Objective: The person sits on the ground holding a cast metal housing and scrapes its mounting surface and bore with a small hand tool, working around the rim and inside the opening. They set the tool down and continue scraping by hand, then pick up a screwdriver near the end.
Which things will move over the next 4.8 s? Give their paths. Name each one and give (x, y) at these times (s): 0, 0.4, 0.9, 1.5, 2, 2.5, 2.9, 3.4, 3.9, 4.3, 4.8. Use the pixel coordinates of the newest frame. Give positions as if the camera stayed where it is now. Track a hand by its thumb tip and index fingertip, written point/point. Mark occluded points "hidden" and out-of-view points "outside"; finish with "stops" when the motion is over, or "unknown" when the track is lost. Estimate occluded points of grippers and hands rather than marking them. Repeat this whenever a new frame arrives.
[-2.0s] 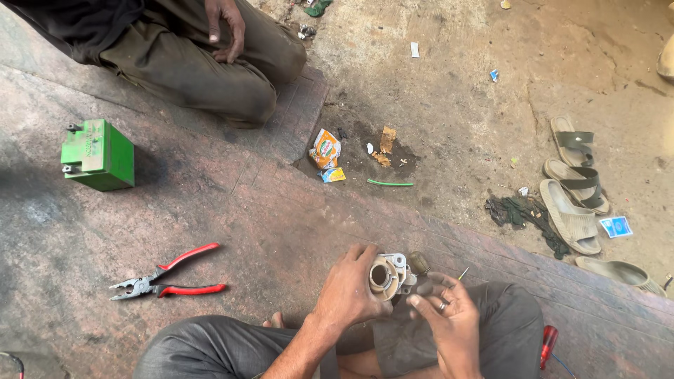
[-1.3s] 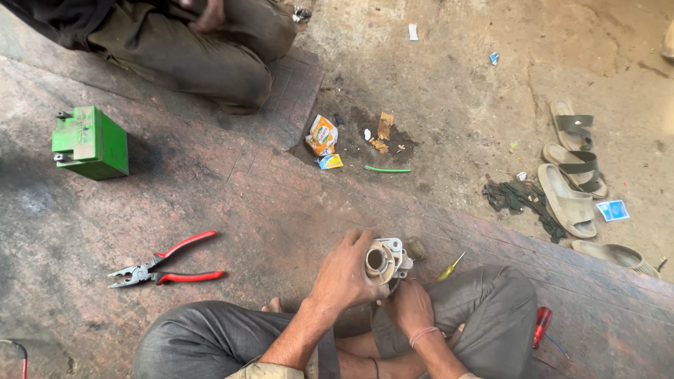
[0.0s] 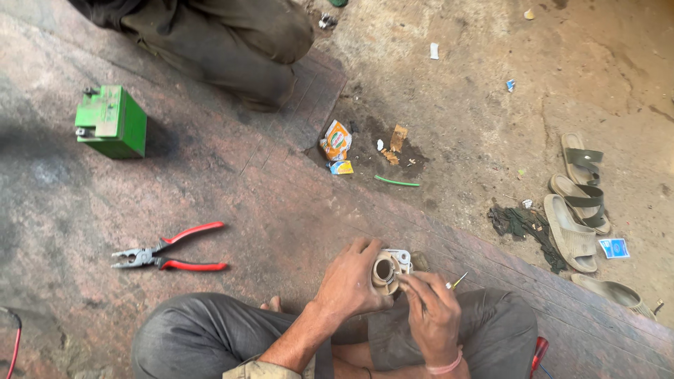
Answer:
small grey scraper: (398, 276) (395, 294) (403, 278) (405, 275) (393, 296) (397, 286) (398, 285) (399, 276) (392, 294) (398, 281) (398, 285)
right hand: (405, 288)/(402, 275) (407, 290)/(409, 280) (407, 289)/(412, 279) (407, 290)/(409, 277) (405, 300)/(407, 291) (403, 291)/(404, 278) (405, 287)/(410, 278) (402, 283)/(407, 277) (399, 290)/(403, 287) (399, 286)/(407, 284) (398, 290)/(403, 287)

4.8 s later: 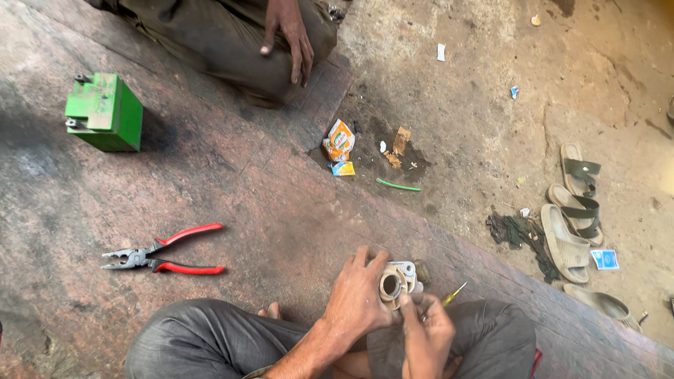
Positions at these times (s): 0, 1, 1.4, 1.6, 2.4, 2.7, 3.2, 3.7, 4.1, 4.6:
cast metal housing: (397, 284) (389, 279) (386, 280) (385, 282) (384, 284) (384, 283) (384, 282) (384, 282) (383, 285) (386, 287)
small grey scraper: (403, 294) (391, 283) (383, 290) (387, 275) (384, 294) (385, 280) (386, 276) (386, 283) (392, 285) (403, 294)
left hand: (401, 305)/(386, 257) (393, 306)/(381, 257) (393, 307)/(379, 253) (390, 311)/(380, 259) (391, 312)/(383, 261) (389, 311)/(386, 264) (383, 314)/(387, 264) (377, 311)/(385, 258) stops
right hand: (404, 299)/(408, 296) (392, 282)/(397, 284) (385, 287)/(390, 289) (389, 286)/(395, 287) (382, 297)/(386, 299) (386, 293)/(389, 297) (389, 286)/(393, 288) (387, 290)/(392, 285) (392, 288)/(396, 283) (400, 297)/(403, 289)

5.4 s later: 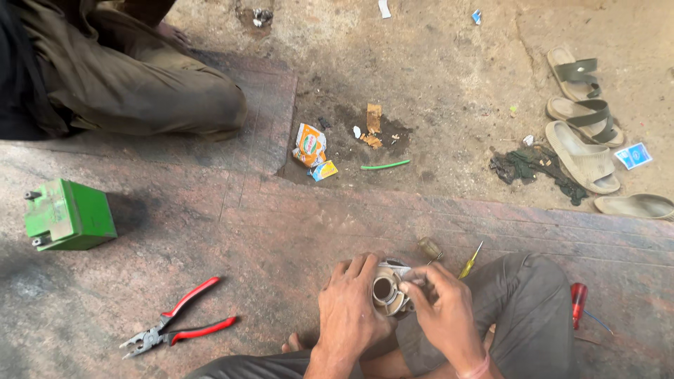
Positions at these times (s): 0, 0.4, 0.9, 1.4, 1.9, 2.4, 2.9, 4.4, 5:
small grey scraper: (399, 279) (403, 273) (402, 274) (397, 265) (398, 264) (407, 277) (404, 272) (405, 266) (413, 304)
right hand: (403, 283)/(408, 275) (405, 280)/(406, 271) (405, 277)/(409, 269) (403, 271)/(405, 266) (405, 272)/(408, 268) (408, 278)/(410, 272) (408, 274)/(409, 269) (408, 272)/(409, 264) (420, 305)/(421, 296)

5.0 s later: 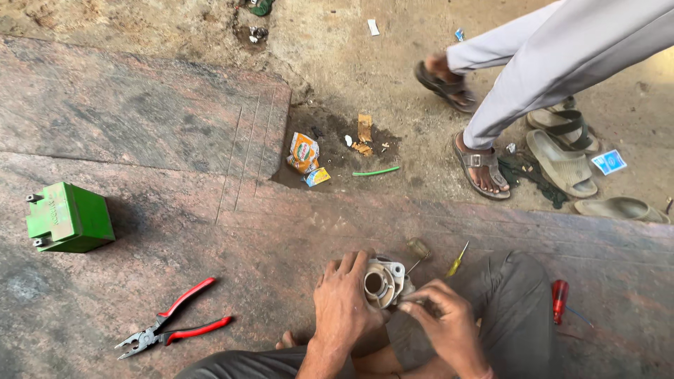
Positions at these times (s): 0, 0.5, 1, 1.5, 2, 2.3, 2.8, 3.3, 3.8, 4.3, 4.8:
small grey scraper: (401, 302) (406, 279) (392, 263) (385, 264) (380, 263) (396, 298) (393, 286) (390, 274) (386, 262) (377, 266) (389, 278)
thin orange-red tool: hidden hidden hidden hidden (497, 213) (497, 213) (497, 213) (453, 237) (447, 256) (442, 271) (442, 271)
left hand: (384, 310)/(370, 254) (366, 309)/(356, 248) (392, 311)/(354, 251) (380, 327)/(372, 255) (379, 329)/(366, 257) (379, 328)/(366, 254) (389, 326)/(353, 238) (385, 323)/(351, 243) (388, 323)/(354, 241) (385, 326)/(358, 247) (386, 325)/(360, 255)
right hand: (408, 303)/(409, 295) (406, 286)/(403, 277) (388, 268)/(388, 261) (384, 268)/(386, 262) (386, 270)/(387, 263) (398, 300)/(396, 297) (437, 191)/(442, 188) (429, 220)/(428, 217) (391, 269)/(385, 263) (382, 274)/(379, 262) (395, 283)/(394, 269)

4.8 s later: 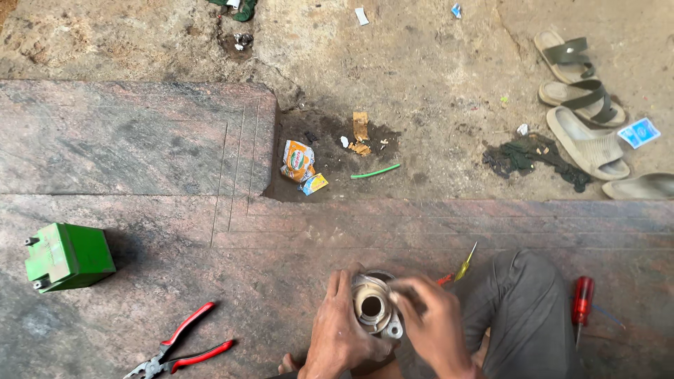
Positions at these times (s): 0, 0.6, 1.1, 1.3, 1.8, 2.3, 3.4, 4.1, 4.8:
small grey scraper: (390, 291) (382, 283) (378, 281) (372, 275) (434, 311) (407, 300) (371, 292) (382, 307) (393, 307)
left hand: (389, 342)/(358, 269) (387, 341)/(358, 266) (389, 346)/(358, 268) (392, 347)/(362, 269) (387, 348)/(363, 272) (392, 353)/(369, 271) (381, 356)/(362, 275) (385, 354)/(362, 276) (386, 351)/(361, 274)
right hand: (397, 295)/(394, 281) (394, 290)/(391, 281) (389, 286)/(388, 279) (379, 279)/(379, 273) (451, 314)/(443, 302) (416, 309)/(413, 299) (389, 304)/(384, 293) (395, 317)/(385, 297) (400, 311)/(391, 300)

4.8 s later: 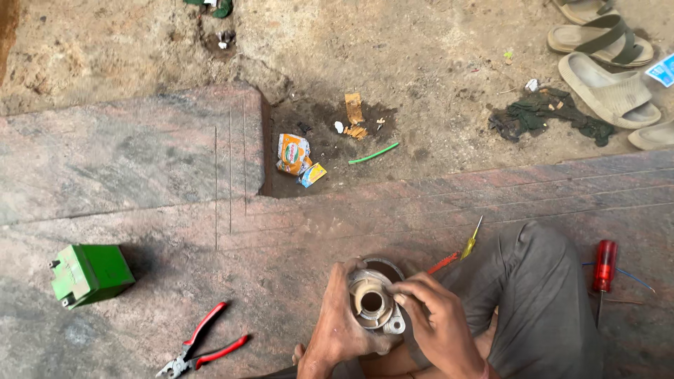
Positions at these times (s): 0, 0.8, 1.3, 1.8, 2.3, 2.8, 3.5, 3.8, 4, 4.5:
small grey scraper: (393, 293) (379, 278) (391, 298) (391, 297) (387, 286) (390, 274) (393, 280) (394, 276) (404, 293) (393, 276)
right hand: (400, 296)/(390, 285) (387, 286)/(381, 277) (395, 302)/(393, 293) (399, 300)/(396, 290) (395, 293)/(394, 283) (394, 285)/(390, 260) (407, 293)/(416, 286) (406, 291)/(417, 289) (405, 291)/(421, 298) (399, 287)/(415, 293)

